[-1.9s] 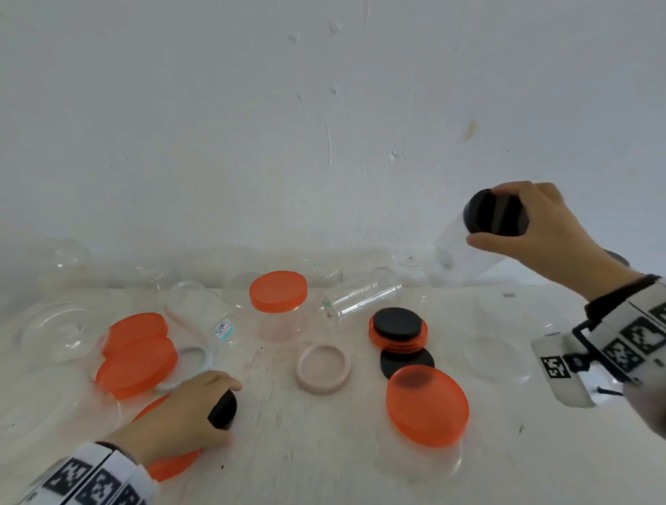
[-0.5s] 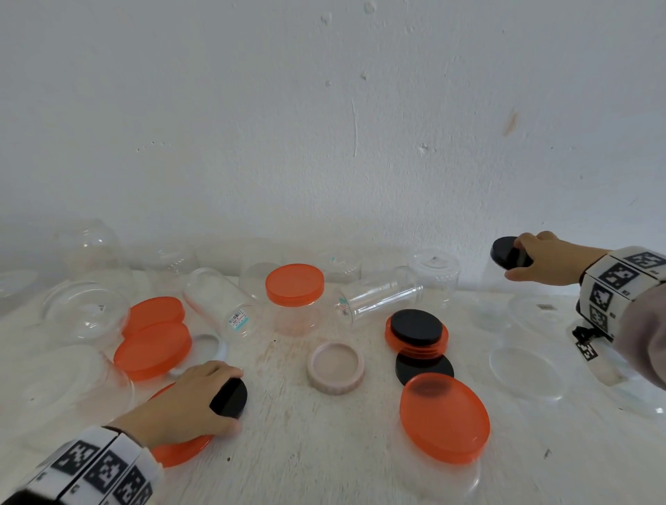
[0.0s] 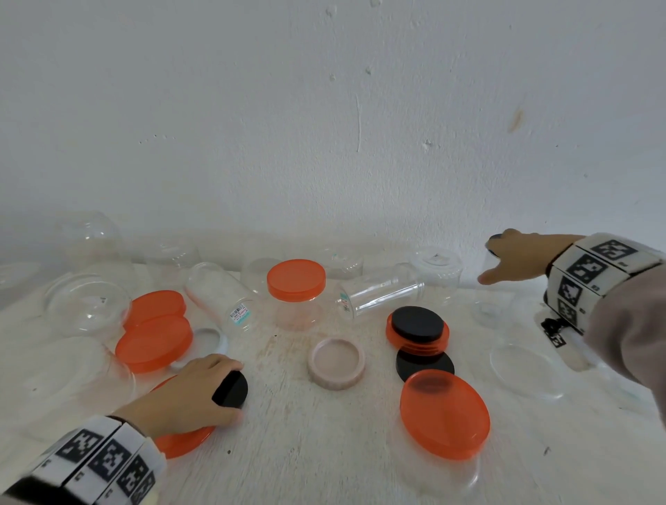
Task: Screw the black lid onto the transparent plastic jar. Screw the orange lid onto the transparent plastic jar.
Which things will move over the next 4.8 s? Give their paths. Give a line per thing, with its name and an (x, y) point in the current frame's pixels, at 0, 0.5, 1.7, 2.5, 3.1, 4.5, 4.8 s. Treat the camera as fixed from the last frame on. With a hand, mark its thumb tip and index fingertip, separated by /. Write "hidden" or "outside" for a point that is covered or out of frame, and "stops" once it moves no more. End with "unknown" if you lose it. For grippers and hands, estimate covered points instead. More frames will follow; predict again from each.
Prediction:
orange lid: (444, 413) (444, 413) (444, 413) (448, 414) (336, 357) (324, 391) (335, 400)
short wide transparent jar: (437, 271) (428, 265) (442, 229) (438, 275) (438, 326) (327, 439) (327, 445)
left hand: (246, 409)/(249, 358) (248, 403)/(253, 353) (261, 406)/(262, 356) (472, 465)/(447, 367) (358, 384)/(345, 346) (334, 452)/(333, 349) (350, 458)/(347, 357)
right hand: (475, 272)/(490, 247) (411, 259)/(424, 245) (417, 243)/(462, 205) (425, 293)/(445, 230) (426, 343)/(471, 293) (332, 490)/(336, 383) (332, 483)/(342, 379)

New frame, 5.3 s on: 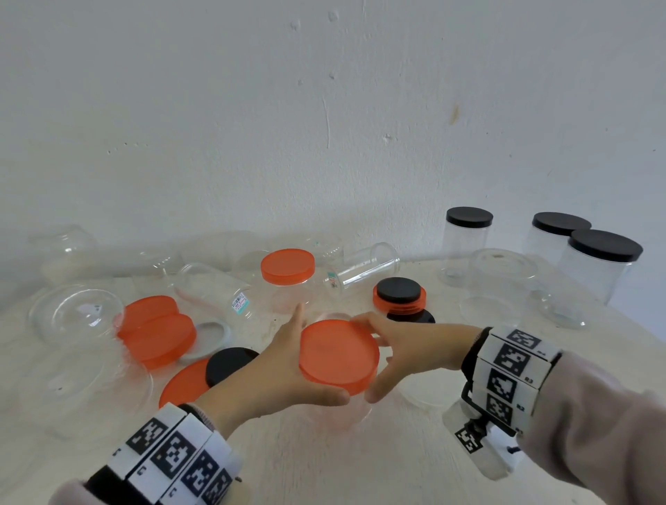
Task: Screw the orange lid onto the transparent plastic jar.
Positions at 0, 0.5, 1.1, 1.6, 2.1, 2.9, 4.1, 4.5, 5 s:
left hand: (351, 400)/(304, 297) (338, 412)/(320, 333) (336, 414)/(321, 329) (336, 412)/(320, 335) stops
right hand: (362, 402)/(341, 325) (317, 394)/(303, 316) (342, 397)/(292, 336) (335, 406)/(299, 327) (321, 403)/(303, 320) (299, 379)/(313, 323) (310, 399)/(304, 321) (304, 382)/(323, 325) (300, 376)/(320, 325)

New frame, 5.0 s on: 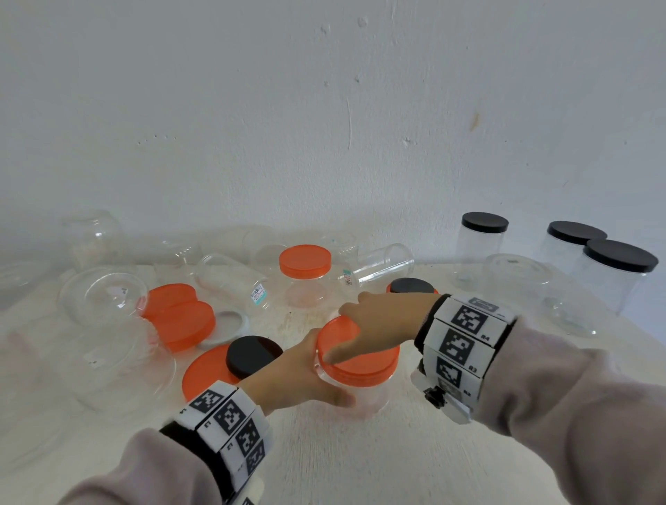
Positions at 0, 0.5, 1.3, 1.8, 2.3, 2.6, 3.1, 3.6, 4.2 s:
right hand: (321, 363)/(338, 318) (334, 382)/(329, 318) (347, 386)/(323, 320) (358, 384)/(326, 312) (355, 388)/(328, 317) (334, 382)/(341, 318) (338, 386)/(332, 317) stops

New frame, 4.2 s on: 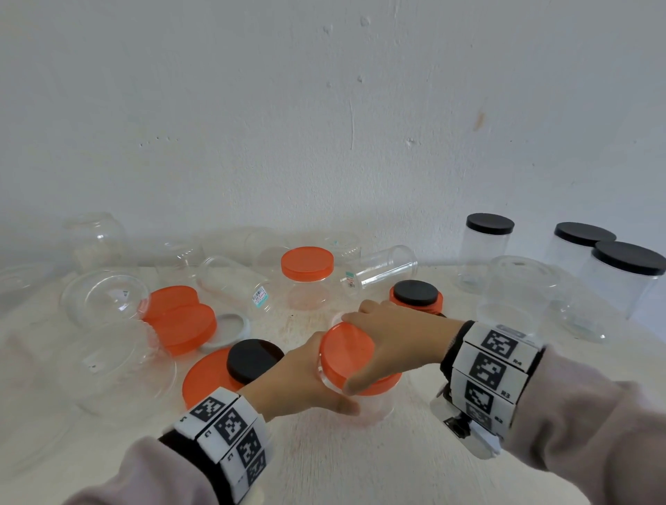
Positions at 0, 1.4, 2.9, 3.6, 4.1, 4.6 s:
orange lid: (360, 357) (386, 306) (401, 250) (390, 257) stops
short wide transparent jar: (359, 393) (378, 361) (390, 280) (384, 286) stops
tall transparent jar with label: (380, 269) (384, 260) (451, 215) (449, 241) (403, 284) (381, 304)
left hand: (362, 409)/(345, 333) (367, 385)/(343, 319) (386, 290)/(349, 264) (357, 292)/(333, 273) (289, 383)/(251, 321) (282, 377)/(251, 342)
right hand: (340, 390)/(337, 324) (372, 294)/(348, 258) (432, 239)/(464, 183) (447, 253)/(481, 215) (424, 284)/(419, 288) (402, 303)/(391, 322)

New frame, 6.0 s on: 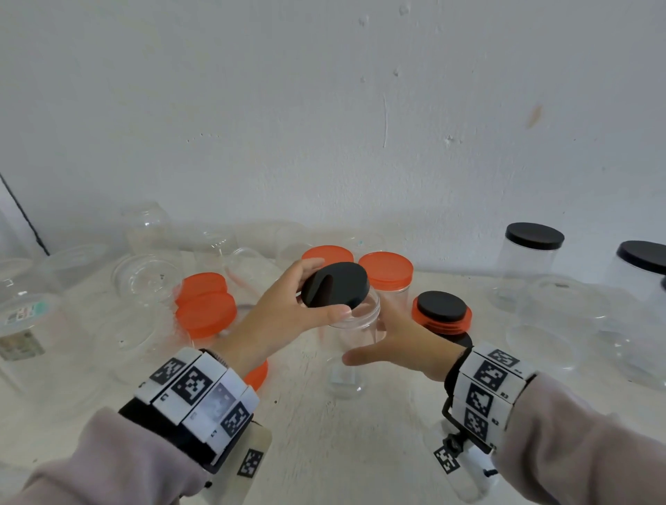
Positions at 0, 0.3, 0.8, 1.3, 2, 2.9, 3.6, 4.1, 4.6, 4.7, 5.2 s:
black lid: (335, 286) (346, 294) (345, 296) (346, 297) stops
left hand: (352, 310)/(328, 260) (361, 317)/(338, 262) (351, 337)/(322, 271) (364, 353)/(341, 288) (364, 352)/(339, 292) (365, 353)/(340, 292) stops
right hand: (339, 358)/(344, 293) (339, 355)/(343, 290) (361, 346)/(360, 271) (329, 324)/(312, 269) (331, 329)/(314, 286) (326, 333)/(324, 284) (340, 332)/(315, 282) (316, 322)/(336, 287) (314, 318)/(333, 282) (332, 330)/(317, 279) (311, 319)/(328, 281)

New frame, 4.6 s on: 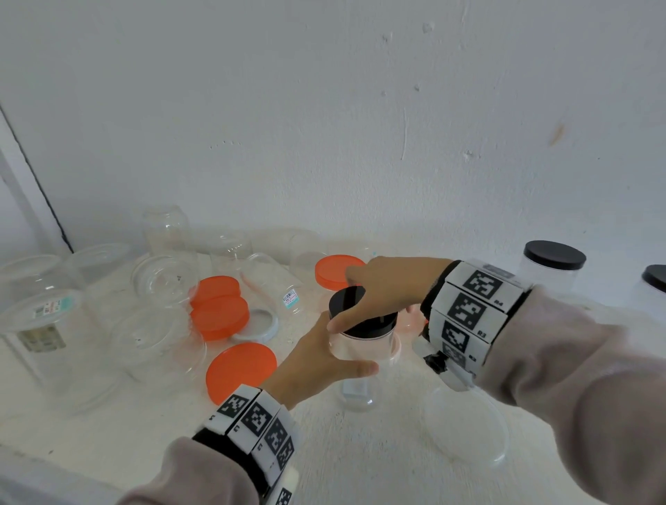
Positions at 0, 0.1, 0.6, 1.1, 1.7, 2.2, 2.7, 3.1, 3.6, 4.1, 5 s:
right hand: (327, 328)/(348, 293) (345, 341)/(331, 288) (325, 328)/(343, 292) (325, 324)/(349, 294) (331, 334)/(340, 295) (330, 337)/(335, 297) (327, 337)/(327, 300) (326, 332)/(340, 299) (324, 328)/(332, 294) (328, 332)/(327, 294) (336, 329)/(330, 292)

